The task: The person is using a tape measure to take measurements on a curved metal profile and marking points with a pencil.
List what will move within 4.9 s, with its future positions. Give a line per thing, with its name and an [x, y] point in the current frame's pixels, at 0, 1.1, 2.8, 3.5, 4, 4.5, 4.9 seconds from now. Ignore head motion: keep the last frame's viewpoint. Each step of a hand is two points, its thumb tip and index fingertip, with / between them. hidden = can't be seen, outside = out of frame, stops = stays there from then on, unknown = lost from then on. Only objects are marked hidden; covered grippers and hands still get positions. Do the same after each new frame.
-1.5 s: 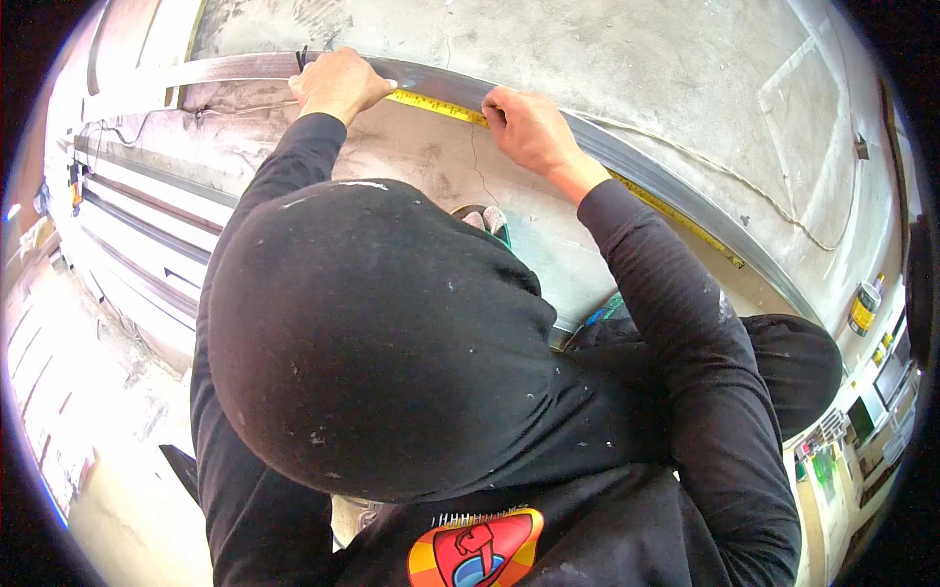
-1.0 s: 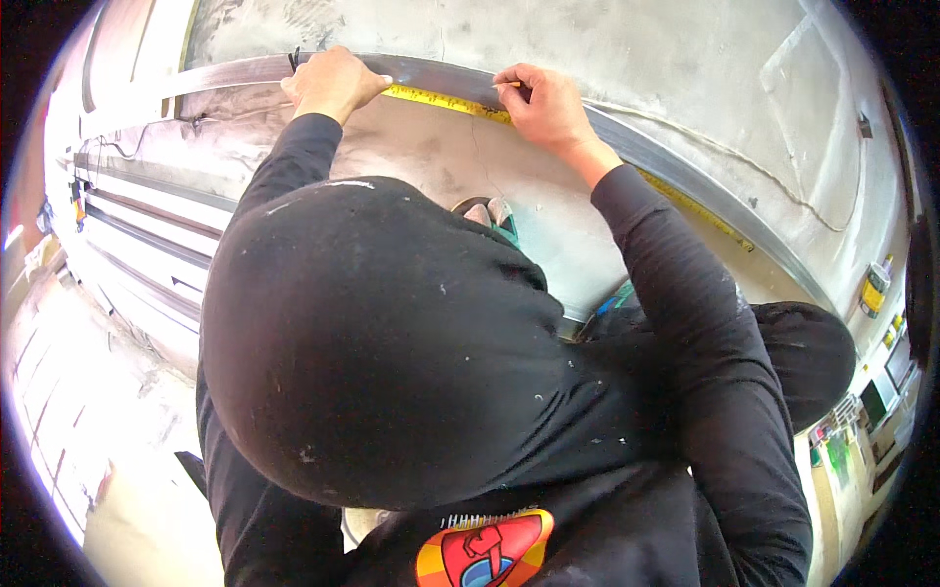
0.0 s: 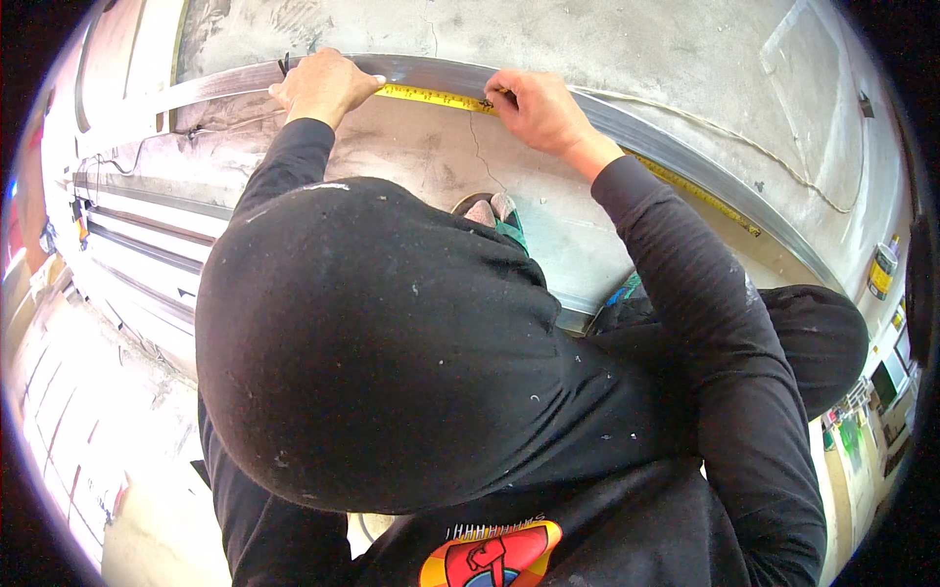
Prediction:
yellow tape measure: [444, 98] [444, 100] [453, 101] [451, 101] [462, 104] [480, 107] [479, 106]
short yellow pencil: [496, 94] [503, 95] [533, 70] [519, 97] hidden hidden hidden
right hand: [492, 94]/[492, 90] [500, 97]/[498, 90] [525, 65]/[524, 59] [516, 102]/[510, 95] [554, 56]/[546, 45] [581, 143]/[580, 126] [585, 140]/[583, 131]

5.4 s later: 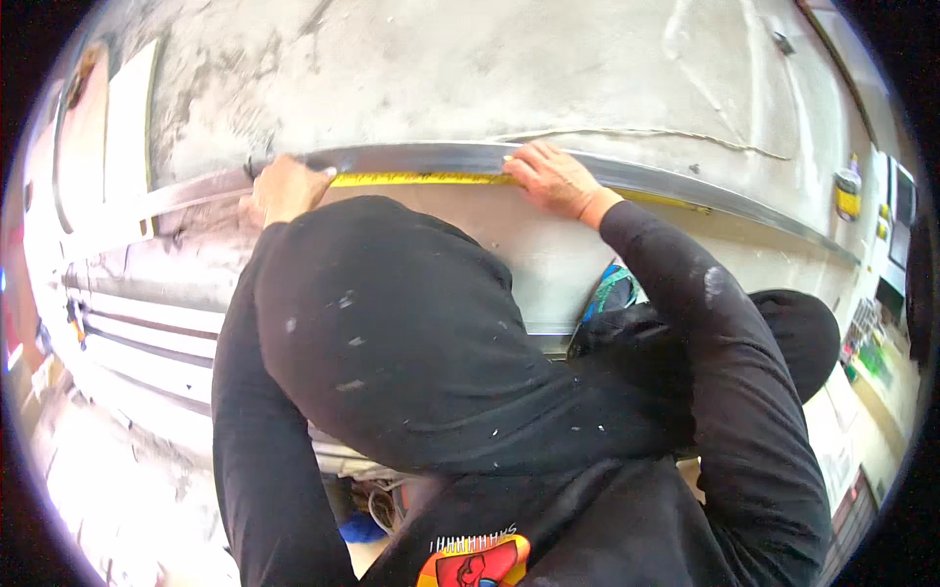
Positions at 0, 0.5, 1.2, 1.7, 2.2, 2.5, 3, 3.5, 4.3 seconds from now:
yellow tape measure: [426, 178] [425, 180] [397, 183] stops
right hand: [521, 177]/[510, 164] [526, 191]/[513, 168] [459, 173]/[453, 166] [457, 172]/[453, 168] [456, 173]/[453, 168] [454, 172]/[453, 169] [452, 168]/[452, 166] [452, 171]/[452, 169] [462, 169]/[458, 166]

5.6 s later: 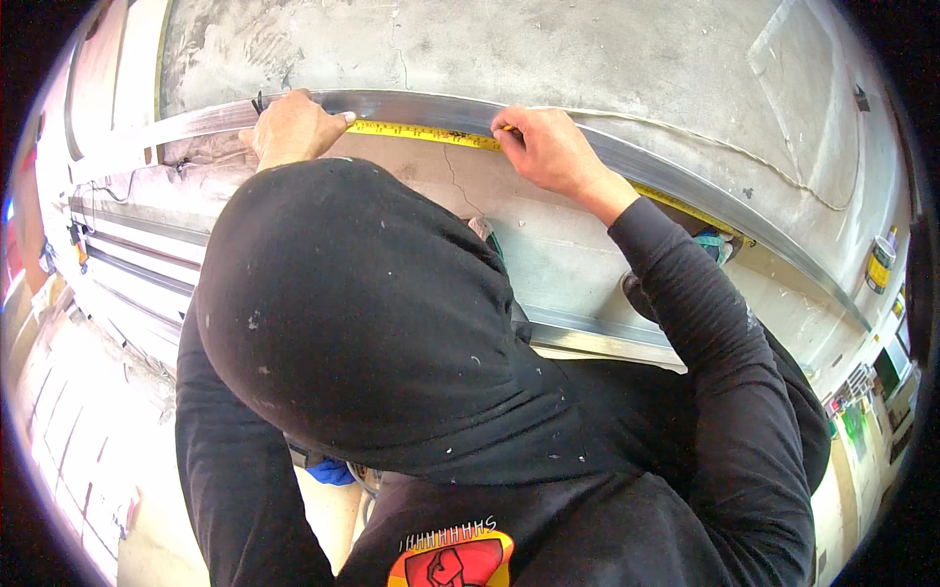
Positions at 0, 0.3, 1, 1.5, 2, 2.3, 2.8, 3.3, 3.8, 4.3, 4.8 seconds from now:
short yellow pencil: [507, 128] [506, 129] [517, 129] [515, 132] [530, 115] [525, 130] [522, 132] [526, 131] [529, 131] [528, 132] [548, 104]
right hand: [502, 135]/[500, 132] [500, 134]/[498, 131] [511, 137]/[508, 133] [510, 137]/[507, 134] [522, 122]/[519, 119] [519, 136]/[515, 130] [517, 138]/[515, 135] [520, 126]/[519, 122] [526, 138]/[522, 133] [525, 139]/[523, 134] [541, 108]/[538, 104]

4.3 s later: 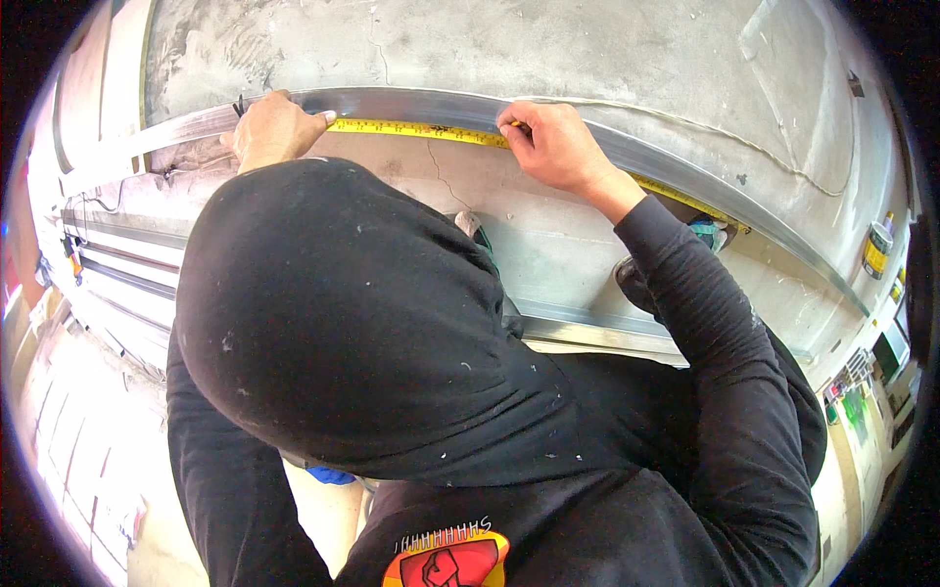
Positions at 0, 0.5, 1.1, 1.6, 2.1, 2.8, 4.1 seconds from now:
short yellow pencil: [513, 123] [531, 93] [521, 123] [518, 127] [532, 126] stops
right hand: [509, 130]/[507, 125] [524, 98]/[521, 94] [516, 131]/[513, 128] [515, 132]/[512, 130] [524, 132]/[523, 130] [522, 135]/[519, 131] [532, 137]/[527, 133]

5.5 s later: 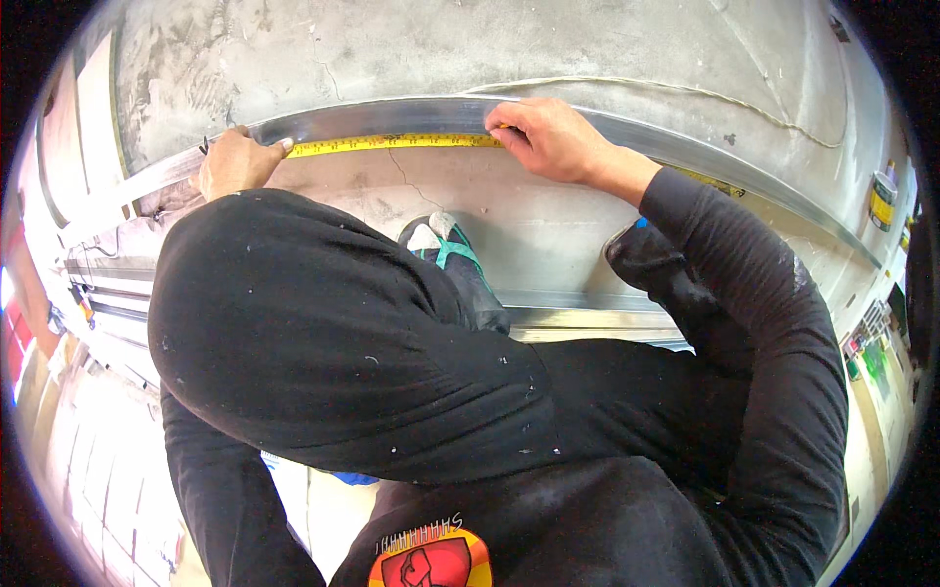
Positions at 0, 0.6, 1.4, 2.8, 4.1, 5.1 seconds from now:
short yellow pencil: [505, 129] [507, 128] [510, 126] [518, 126] [526, 125] [545, 112]
right hand: [501, 134]/[496, 128] [503, 95]/[500, 90] [508, 135]/[503, 129] [513, 135]/[510, 129] [521, 131]/[518, 125] unknown

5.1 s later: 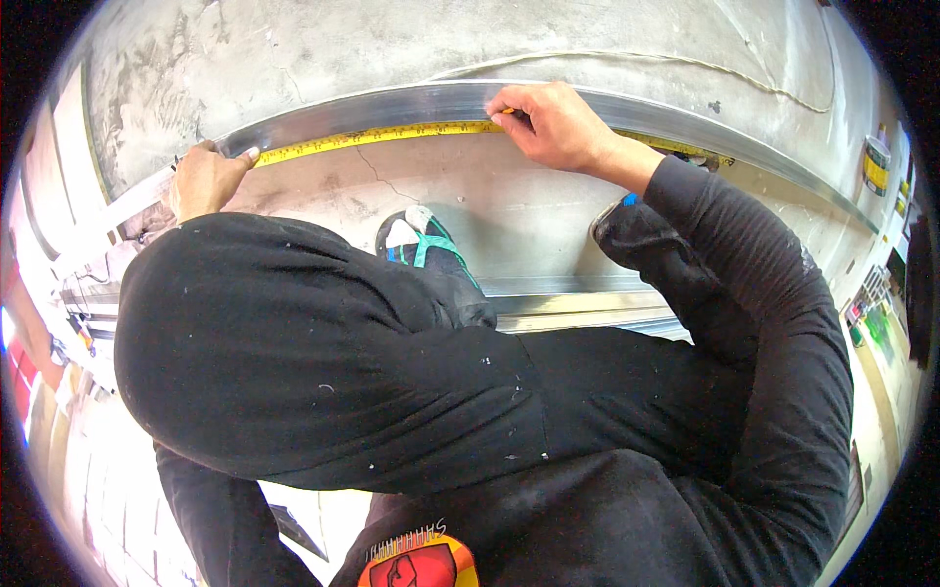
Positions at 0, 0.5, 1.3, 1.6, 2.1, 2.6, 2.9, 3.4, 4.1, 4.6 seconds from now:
yellow tape measure: [379, 135] [385, 134] [385, 134] [385, 134] [387, 133] [387, 134] [387, 134] [428, 128] [423, 133] [432, 130]
short yellow pencil: [513, 91] [522, 83] [512, 109] [512, 110] [525, 105] [520, 111] [519, 111] [661, 24] hidden hidden

